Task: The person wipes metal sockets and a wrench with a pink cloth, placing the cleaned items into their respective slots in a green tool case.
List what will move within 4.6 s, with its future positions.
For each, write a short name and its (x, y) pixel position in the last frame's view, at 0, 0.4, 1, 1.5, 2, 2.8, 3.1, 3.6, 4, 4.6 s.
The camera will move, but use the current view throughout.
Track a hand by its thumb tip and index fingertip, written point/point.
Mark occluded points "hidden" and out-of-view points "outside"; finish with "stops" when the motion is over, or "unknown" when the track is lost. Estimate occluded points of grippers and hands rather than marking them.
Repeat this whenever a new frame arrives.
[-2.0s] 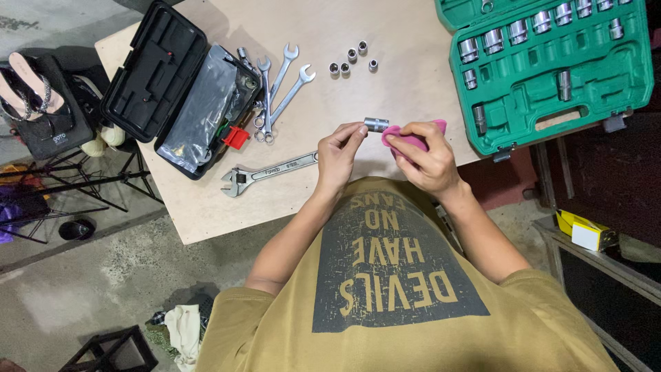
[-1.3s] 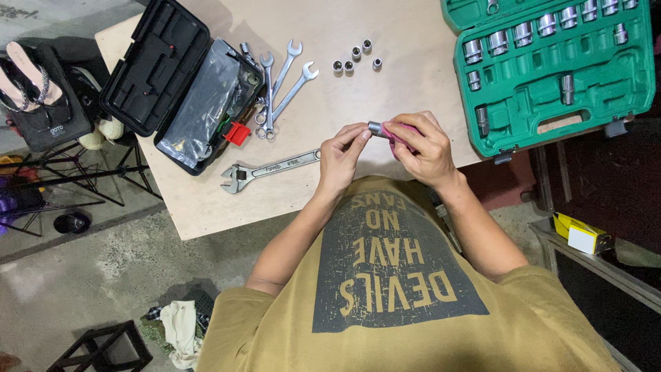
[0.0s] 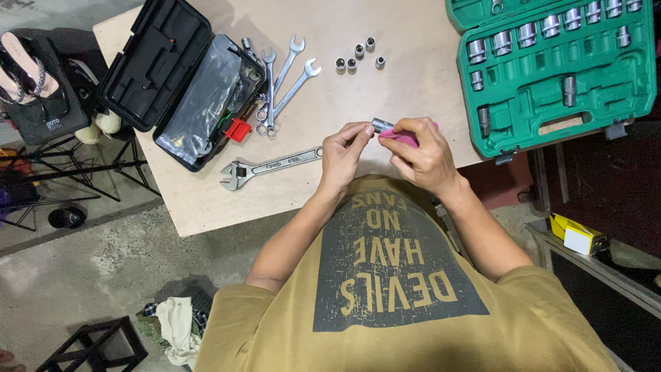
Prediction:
chrome socket: (381, 126) (377, 122) (388, 128) (390, 132) (391, 124) (382, 127) (387, 131) (384, 130) (381, 137) (383, 140)
pink cloth: (403, 137) (412, 143) (409, 148) (416, 157) (412, 149) (420, 140) (421, 143) (412, 150) (416, 147) (411, 151)
left hand: (370, 130)/(375, 126) (365, 127)/(368, 120) (375, 136)/(380, 131) (380, 148)/(381, 136) (382, 137)/(384, 127) (370, 130)/(375, 128) (376, 136)/(378, 132) (377, 127)/(373, 111) (378, 132)/(374, 113) (377, 134)/(377, 122)
right hand: (395, 151)/(383, 139) (410, 144)/(405, 128) (410, 140)/(404, 126) (412, 134)/(404, 133) (408, 134)/(405, 123) (409, 140)/(413, 128) (407, 132)/(404, 124) (394, 141)/(397, 135) (400, 139)/(401, 123) (392, 147)/(397, 140)

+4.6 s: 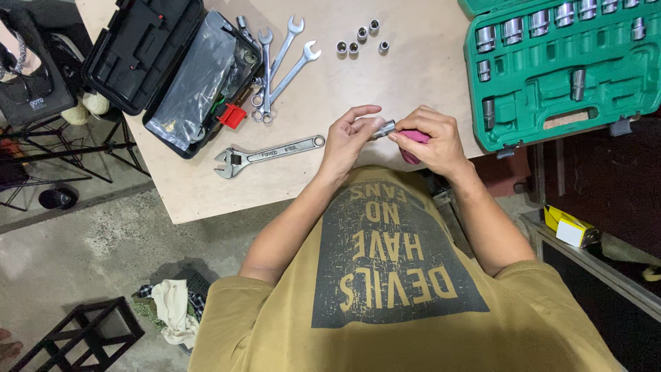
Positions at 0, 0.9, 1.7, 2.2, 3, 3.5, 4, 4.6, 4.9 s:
chrome socket: (383, 129) (387, 124) (385, 126) (386, 129) (389, 130) (386, 133) (389, 138) (386, 120) (394, 119)
pink cloth: (412, 142) (425, 135) (409, 133) (411, 139) (409, 148) (412, 142) (404, 138) (401, 135) (396, 139)
left hand: (377, 122)/(378, 109) (373, 128)/(379, 120) (377, 126)/(384, 120) (381, 128)/(387, 120) (383, 132)/(385, 120) (379, 132)/(385, 126) (382, 137)/(390, 134) (378, 121)/(382, 109) (382, 127)/(388, 110)
right hand: (393, 137)/(399, 130) (413, 120)/(420, 111) (394, 141)/(391, 133) (399, 134)/(400, 118) (403, 125)/(397, 119) (403, 142)/(402, 122) (405, 149)/(404, 135) (401, 118)/(402, 110) (402, 102)/(394, 108)

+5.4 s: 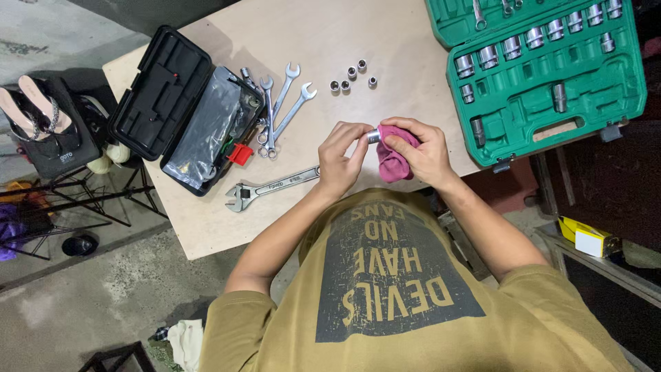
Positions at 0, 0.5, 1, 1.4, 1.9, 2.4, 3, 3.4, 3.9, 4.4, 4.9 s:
chrome socket: (373, 136) (373, 140) (374, 136) (371, 133) (364, 134) (368, 143) (376, 150) (394, 143) (444, 129) (487, 123) (496, 128)
pink cloth: (395, 154) (397, 154) (395, 156) (392, 153) (385, 138) (378, 135) stops
left hand: (367, 137)/(369, 129) (365, 141)/(372, 136) (363, 140)/(369, 132) (360, 139)/(365, 131) (352, 140)/(355, 130) (356, 147)/(356, 137) (365, 154)/(369, 148) (381, 145)/(386, 144) (428, 132)/(434, 134) (475, 122)/(476, 122) (485, 127)/(487, 125)
right hand: (387, 138)/(384, 124) (386, 148)/(387, 127) (389, 142)/(387, 132) (386, 138)/(387, 133) (390, 141)/(391, 130) (389, 144)/(387, 137) (389, 149)/(385, 149) (408, 141)/(404, 143) (457, 133)/(454, 130) (500, 125)/(496, 123) (510, 129)/(506, 129)

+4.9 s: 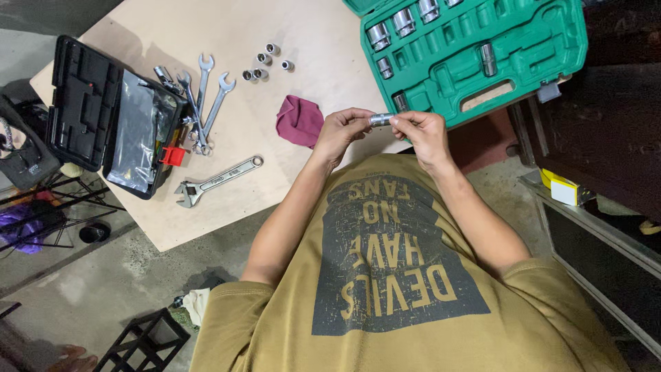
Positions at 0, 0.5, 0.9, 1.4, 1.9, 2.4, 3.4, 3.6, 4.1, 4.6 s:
chrome socket: (381, 120) (409, 111) (432, 99) (437, 101) (452, 95) (465, 62) (450, 27) (458, 22) outside outside
left hand: (368, 121)/(372, 117) (402, 111)/(406, 106) (429, 96)/(433, 92) (435, 100)/(438, 96) (424, 98)/(428, 96) (414, 93)/(420, 93) (372, 88)/(352, 74) (375, 80)/(351, 64) (398, 76)/(381, 58) (412, 69)/(399, 49)
right hand: (395, 120)/(392, 120) (429, 111)/(426, 110) (459, 97)/(455, 97) (464, 95)/(460, 95) (477, 88)/(474, 89) (490, 54)/(485, 54) (463, 8)/(463, 12) (473, 1)/(474, 6) outside outside

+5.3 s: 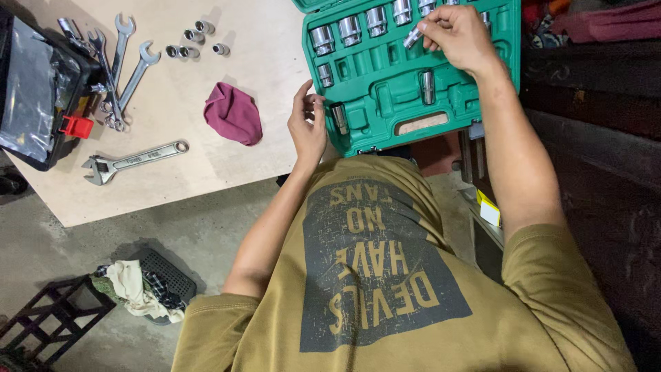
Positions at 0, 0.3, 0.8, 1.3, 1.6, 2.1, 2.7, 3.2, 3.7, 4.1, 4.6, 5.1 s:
chrome socket: (413, 38) (385, 52) (366, 69) (367, 70) (368, 68) (367, 52) stops
left hand: (319, 98)/(310, 80) (315, 101)/(307, 83) (312, 103)/(303, 86) (313, 103)/(303, 87) (312, 102)/(302, 86) (310, 102)/(301, 85) (261, 123)/(257, 105) (182, 150)/(176, 131) (128, 161)/(121, 144) (109, 162)/(103, 147) (103, 152)/(86, 135) (99, 147)/(82, 130)
right hand: (422, 25)/(420, 30) (390, 40)/(390, 42) (361, 56)/(366, 57) (360, 56)/(364, 56) (360, 57)/(362, 54) (369, 54)/(368, 48) (339, 118)/(334, 108) (230, 151)/(225, 140) (175, 159)/(169, 149) (160, 156)/(156, 148) (146, 141)/(136, 123) (127, 130)/(112, 110)

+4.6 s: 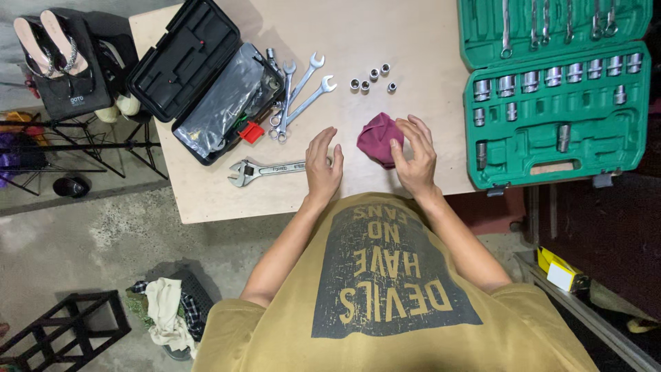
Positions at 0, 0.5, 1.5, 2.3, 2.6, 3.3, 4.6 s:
long combination wrench: (286, 101) (286, 101) (286, 101) (294, 95) (296, 93) (307, 95) (365, 149)
left hand: (338, 147)/(334, 130) (333, 143)/(328, 126) (289, 129)/(281, 113) (289, 126)/(284, 106) (286, 123)/(282, 103) (293, 126)/(285, 104) (334, 172)/(340, 172)
right hand: (394, 141)/(397, 125) (382, 130)/(383, 113) (295, 59)/(291, 53) (288, 55)/(290, 50) (290, 56)/(292, 52) (313, 61)/(312, 59) (393, 124)/(391, 117)

